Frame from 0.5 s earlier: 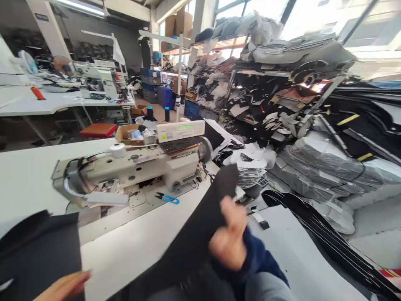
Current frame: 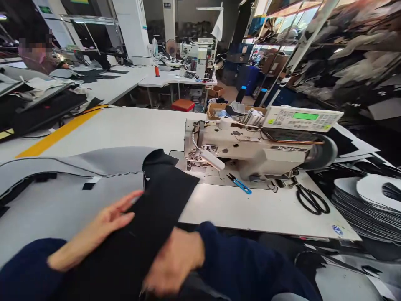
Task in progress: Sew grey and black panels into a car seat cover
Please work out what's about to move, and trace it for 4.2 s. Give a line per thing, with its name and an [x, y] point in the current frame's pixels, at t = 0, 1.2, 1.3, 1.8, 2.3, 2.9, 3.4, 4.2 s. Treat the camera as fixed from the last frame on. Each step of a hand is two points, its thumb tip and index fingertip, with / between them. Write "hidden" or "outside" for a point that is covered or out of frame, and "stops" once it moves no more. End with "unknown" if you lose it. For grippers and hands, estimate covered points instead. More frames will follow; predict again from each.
black fabric panel: [135, 238] [142, 241] [141, 241] [145, 232] [150, 236] [164, 231] [166, 232] [170, 241]
grey and black seat cover: [60, 196] [60, 196] [60, 196] [60, 196] [67, 196] [81, 191] [81, 197] [84, 198]
left hand: [134, 213]/[141, 192] [170, 178]/[168, 180] [170, 176]/[168, 178] [177, 170]/[174, 171] [175, 167]/[173, 168] [182, 166]/[182, 167] [183, 166]/[186, 164] [185, 185]/[187, 173]
right hand: [156, 223]/[160, 212] [171, 215]/[169, 214] [172, 213]/[169, 211] [173, 208]/[172, 206] [171, 213]/[170, 212] [181, 207]/[179, 208] [187, 206]/[185, 207] [185, 209]/[180, 202]

